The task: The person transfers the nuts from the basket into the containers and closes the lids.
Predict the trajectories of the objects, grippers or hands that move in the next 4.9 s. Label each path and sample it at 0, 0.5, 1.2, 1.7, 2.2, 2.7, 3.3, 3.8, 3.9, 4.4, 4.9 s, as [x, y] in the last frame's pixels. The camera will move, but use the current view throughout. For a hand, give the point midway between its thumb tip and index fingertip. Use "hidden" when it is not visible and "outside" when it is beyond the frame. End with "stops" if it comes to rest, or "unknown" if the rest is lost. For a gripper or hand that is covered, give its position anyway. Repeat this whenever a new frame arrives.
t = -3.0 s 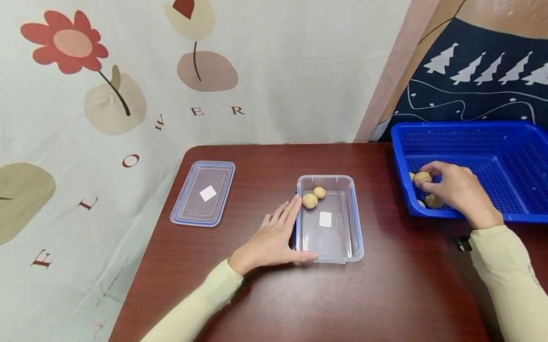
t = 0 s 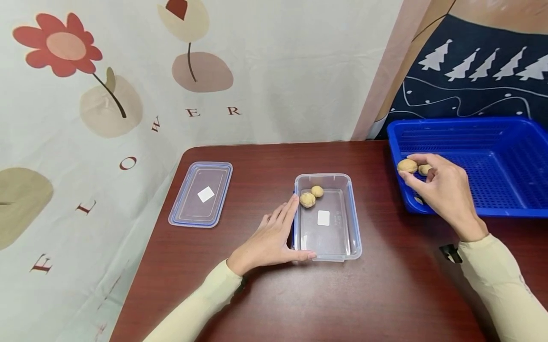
tan walnut: [407, 166] [401, 168] [388, 171] [385, 172] [375, 177] [370, 178] [364, 179] [361, 180] [361, 180] [359, 181] [354, 182]
right hand: [400, 168] [393, 168] [380, 171] [377, 172] [368, 177] [362, 177] [355, 180] [353, 181] [353, 182] [350, 182] [347, 183]

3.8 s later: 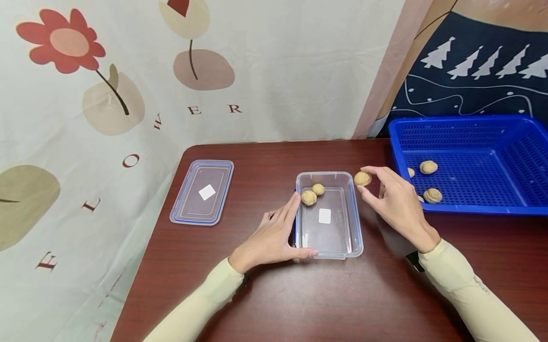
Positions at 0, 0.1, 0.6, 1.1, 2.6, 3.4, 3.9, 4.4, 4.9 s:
tan walnut: [362, 179] [362, 178] [360, 179] [355, 180] [348, 185] [341, 189] [335, 191] stops
right hand: [354, 180] [354, 180] [351, 180] [348, 182] [341, 186] [334, 189] [333, 190] [341, 191] [355, 186]

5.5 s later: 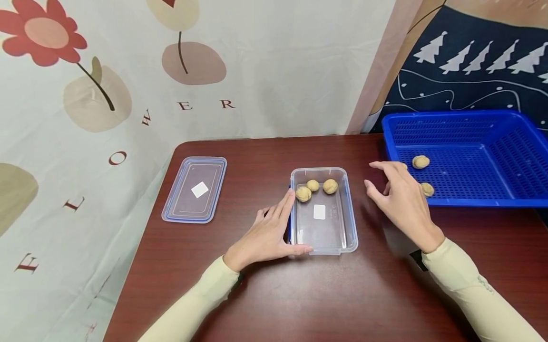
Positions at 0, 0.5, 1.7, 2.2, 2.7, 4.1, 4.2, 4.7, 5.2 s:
tan walnut: [426, 190] [426, 190] [426, 190] [426, 190] [425, 189] [407, 162] [403, 160] [375, 166] [351, 176]
right hand: [362, 173] [377, 168] [402, 169] [414, 179] [418, 189] [400, 161] [396, 161] [368, 166] [345, 176]

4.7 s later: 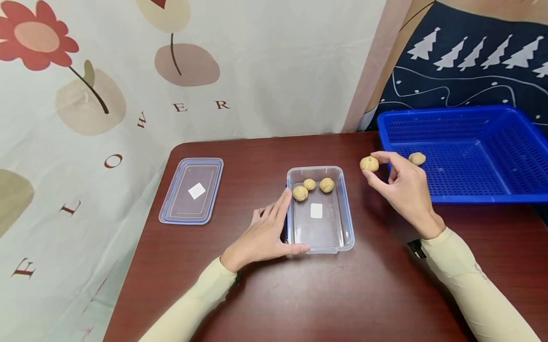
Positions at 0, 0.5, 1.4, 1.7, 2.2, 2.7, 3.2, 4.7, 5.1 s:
tan walnut: [369, 164] [346, 175] [324, 192] [321, 196] stops
right hand: [363, 164] [340, 175] [315, 194] [314, 198] [322, 194] [343, 182] [368, 170] [401, 183] [403, 192]

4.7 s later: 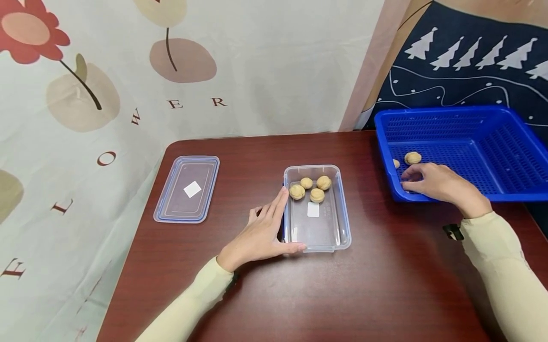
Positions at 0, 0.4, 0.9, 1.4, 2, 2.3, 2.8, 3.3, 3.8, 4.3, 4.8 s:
tan walnut: hidden [406, 189] [403, 184] [402, 183] [406, 186] [408, 188] [408, 166] [407, 154] [397, 152] [373, 164] [348, 178]
right hand: [398, 182] [400, 190] [399, 186] [398, 182] [398, 189] [399, 188] [397, 163] [399, 151] [389, 150] [365, 162] [340, 180]

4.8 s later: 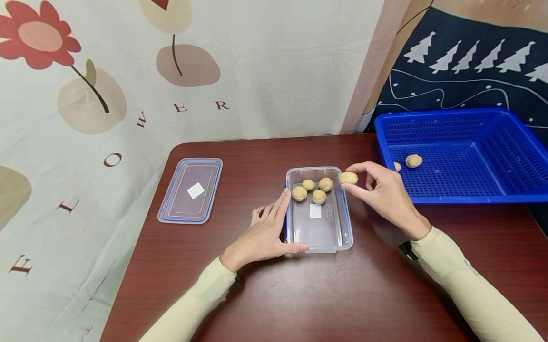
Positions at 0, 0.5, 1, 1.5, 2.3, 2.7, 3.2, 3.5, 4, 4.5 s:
tan walnut: [348, 179] [334, 194] [330, 203] stops
right hand: [340, 181] [323, 196] [319, 205] [321, 202] [353, 166] [368, 152] [382, 143] [390, 142] [386, 162] [392, 175]

